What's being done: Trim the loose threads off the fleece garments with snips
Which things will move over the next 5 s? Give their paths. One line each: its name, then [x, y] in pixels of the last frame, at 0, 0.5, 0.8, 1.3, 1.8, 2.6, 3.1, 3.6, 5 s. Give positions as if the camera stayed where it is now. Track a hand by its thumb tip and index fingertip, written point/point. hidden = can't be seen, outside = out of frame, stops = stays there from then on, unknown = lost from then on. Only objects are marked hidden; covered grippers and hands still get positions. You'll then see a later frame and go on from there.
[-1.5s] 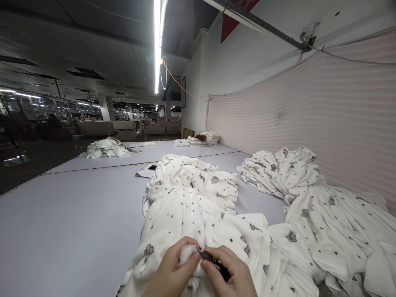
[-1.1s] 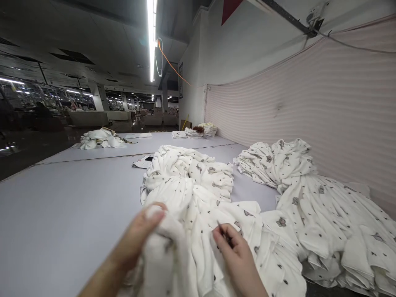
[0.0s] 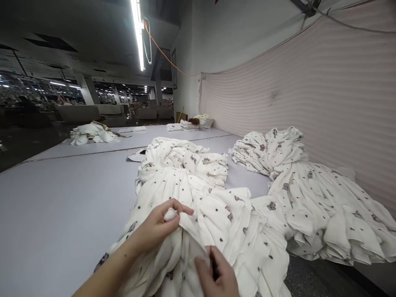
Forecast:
black thread snips: [213, 266] [212, 239] [205, 232] [204, 238] [204, 240] [209, 249] [212, 255] [233, 236] [214, 231]
white bear-print fleece garment: [183, 252] [178, 256] [181, 248] [182, 244] [180, 242] [187, 252] [186, 256] [160, 232] hidden
white bear-print fleece garment: hidden hidden hidden hidden hidden hidden hidden [211, 230] [191, 225]
left hand: [182, 211]/[180, 216] [168, 232]/[175, 240] [180, 243]/[182, 234] [183, 234]/[187, 232] [185, 225]/[185, 230] [180, 249]/[186, 249] [183, 252]/[190, 253] [151, 198]/[153, 201] [179, 230]/[180, 236]
right hand: [196, 259]/[198, 265] [202, 235]/[199, 237] [199, 225]/[197, 233] [194, 235]/[190, 235] [194, 238]/[191, 232] unknown

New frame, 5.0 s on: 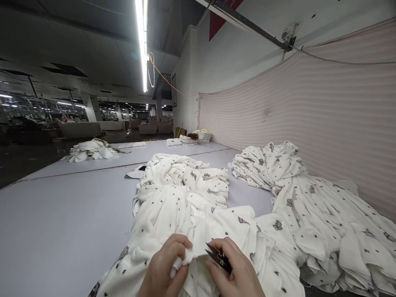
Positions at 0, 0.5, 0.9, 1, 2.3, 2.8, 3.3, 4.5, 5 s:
black thread snips: [219, 258] [216, 269] [212, 241] [214, 246] [211, 252] [218, 254] [244, 242] [238, 249] [216, 250]
white bear-print fleece garment: [193, 252] [189, 261] [190, 256] [191, 254] [190, 259] [194, 258] [138, 242] hidden hidden
white bear-print fleece garment: hidden hidden hidden hidden hidden hidden [213, 247] [207, 250] [196, 252]
left hand: [181, 258]/[182, 267] [183, 265]/[185, 273] [190, 240]/[190, 241] [189, 237]/[190, 239] [198, 246]/[196, 246] [201, 250]/[198, 246] [129, 200]/[130, 201] [201, 257]/[205, 256] [199, 241]/[204, 249]
right hand: [210, 257]/[209, 253] [205, 264]/[199, 268] [204, 238]/[204, 243] [201, 240]/[200, 238] [200, 248]/[197, 256] [203, 251]/[198, 250] [237, 236]/[240, 234] [227, 239]/[225, 243] [208, 246]/[204, 238]

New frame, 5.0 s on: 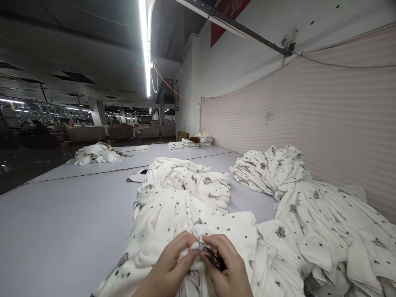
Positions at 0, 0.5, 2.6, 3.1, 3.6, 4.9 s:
black thread snips: [213, 258] [219, 253] [246, 285] [241, 259] [212, 250] [238, 252]
white bear-print fleece garment: [194, 260] [193, 260] [157, 229] stops
white bear-print fleece garment: hidden hidden [219, 236] [202, 244] [200, 241] [219, 247]
left hand: [196, 249]/[201, 257] [198, 243]/[197, 250] [229, 259]/[231, 245] [186, 245]/[190, 246] [190, 251]/[196, 239] [227, 244]/[224, 248]
right hand: [206, 253]/[202, 245] [205, 249]/[205, 251] [228, 273]/[225, 282] [238, 265]/[232, 238] [213, 251]/[205, 248] [227, 254]/[222, 254]

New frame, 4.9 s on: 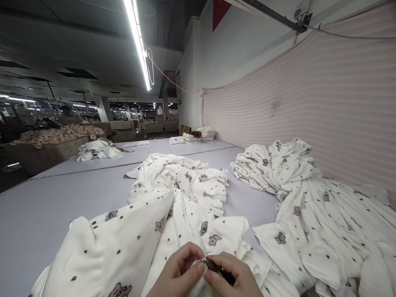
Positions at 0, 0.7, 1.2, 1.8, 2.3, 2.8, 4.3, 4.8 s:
black thread snips: [219, 271] [257, 256] [259, 243] [240, 257] [230, 272] [225, 259] [251, 271] [216, 266]
white bear-print fleece garment: [195, 264] [188, 241] hidden hidden hidden hidden hidden hidden
white bear-print fleece garment: hidden [227, 245] [230, 248] [213, 255] [202, 266] [200, 269] [206, 258] [186, 269]
left hand: [204, 262]/[202, 264] [187, 212]/[188, 214] [227, 228]/[228, 232] [204, 266]/[209, 269] [201, 244]/[193, 248] [206, 252]/[207, 251] [191, 236]/[191, 243] [175, 254]/[172, 248]
right hand: [205, 273]/[201, 271] [241, 247]/[238, 246] [247, 234]/[243, 233] [237, 254]/[231, 251] [218, 261]/[215, 249] [213, 249]/[212, 255] [242, 258]/[241, 241] [203, 260]/[202, 265]

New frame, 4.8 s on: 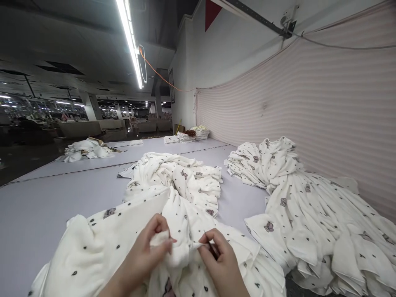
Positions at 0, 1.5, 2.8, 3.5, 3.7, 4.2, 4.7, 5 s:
black thread snips: [212, 249] [220, 252] hidden [241, 270] [235, 278] [229, 284] [215, 265] [222, 256]
white bear-print fleece garment: [184, 256] [191, 264] [168, 246] hidden hidden hidden hidden hidden
white bear-print fleece garment: hidden hidden [232, 267] [212, 270] [206, 273] [203, 274] [197, 267] [200, 267]
left hand: [175, 241]/[172, 237] [197, 246]/[198, 251] [224, 259]/[227, 257] [198, 283]/[207, 264] [188, 270]/[203, 267] [191, 268]/[204, 262] [202, 249]/[207, 264] [204, 254]/[210, 254]
right hand: [200, 245]/[200, 249] [207, 248]/[207, 246] unknown

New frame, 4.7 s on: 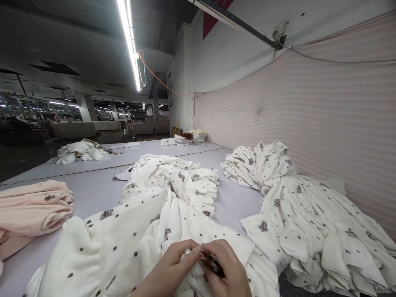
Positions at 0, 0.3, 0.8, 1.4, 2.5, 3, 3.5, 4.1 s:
black thread snips: [212, 263] [219, 254] [215, 262] [219, 262] [262, 293] outside outside [227, 283]
white bear-print fleece garment: [195, 266] [197, 265] [194, 266] [193, 268] [203, 269] hidden hidden hidden
white bear-print fleece garment: hidden hidden hidden hidden [237, 270] [226, 284] [229, 293] [192, 277]
left hand: [200, 248]/[204, 262] [202, 253]/[207, 253] [200, 250]/[202, 256] [197, 255]/[197, 254] [213, 270]/[212, 262] [222, 283]/[219, 272] [216, 268]/[214, 288] [169, 278]/[161, 276]
right hand: [207, 261]/[201, 252] [208, 245]/[206, 256] [207, 262]/[203, 253] [204, 254]/[203, 254] [246, 277]/[238, 274] unknown

